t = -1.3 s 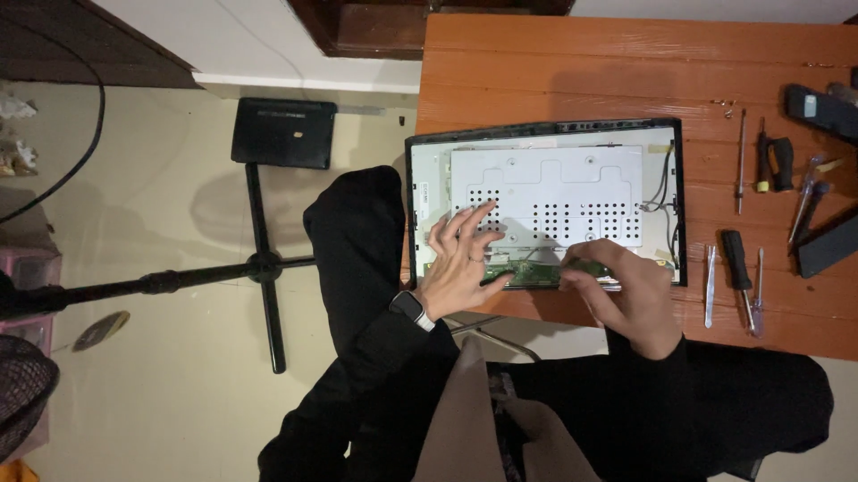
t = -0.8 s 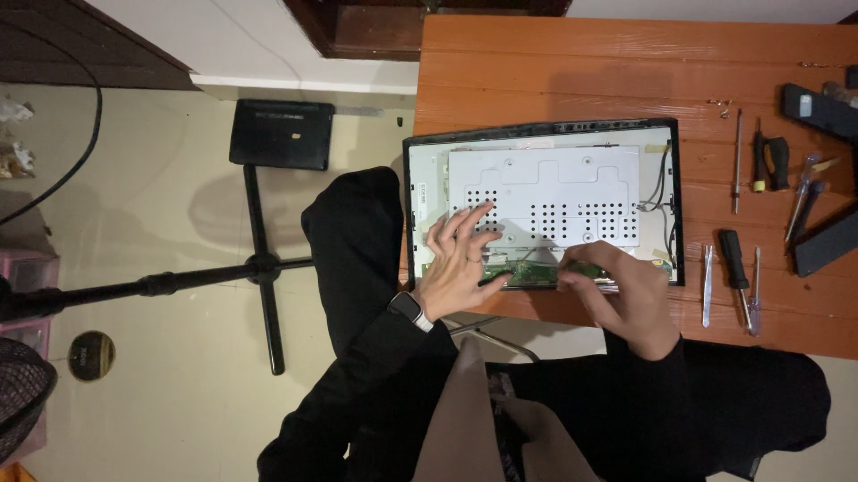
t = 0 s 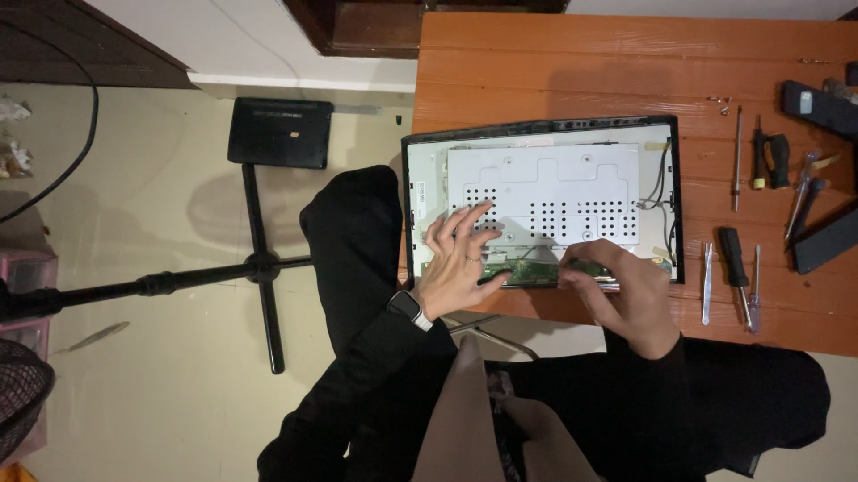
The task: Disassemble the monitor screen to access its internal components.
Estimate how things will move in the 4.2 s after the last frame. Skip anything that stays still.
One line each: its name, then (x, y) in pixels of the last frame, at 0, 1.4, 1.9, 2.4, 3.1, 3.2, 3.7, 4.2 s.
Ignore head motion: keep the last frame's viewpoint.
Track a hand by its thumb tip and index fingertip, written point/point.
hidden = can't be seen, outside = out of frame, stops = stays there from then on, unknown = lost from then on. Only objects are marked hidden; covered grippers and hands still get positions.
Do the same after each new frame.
long green-handled screwdriver: (555, 264) (604, 235) (608, 231) (616, 232) (611, 235) (610, 234) (600, 243) (562, 265)
right hand: (562, 272)/(574, 250) (658, 205)/(654, 199) (670, 194)/(667, 195) (674, 200)/(671, 204) (661, 204)/(663, 209) (659, 206)/(664, 209) (645, 230)/(649, 227) (563, 277)/(565, 258)

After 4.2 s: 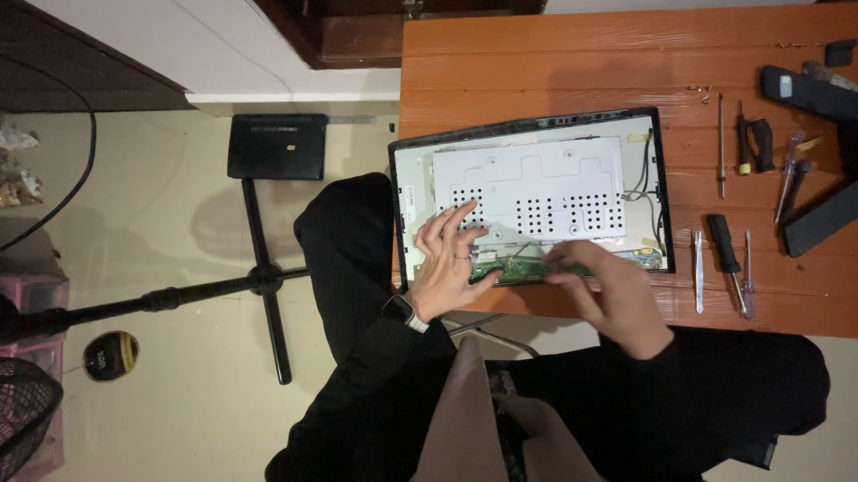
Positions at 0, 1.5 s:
right hand: (551, 275)/(552, 255) (549, 286)/(534, 265)

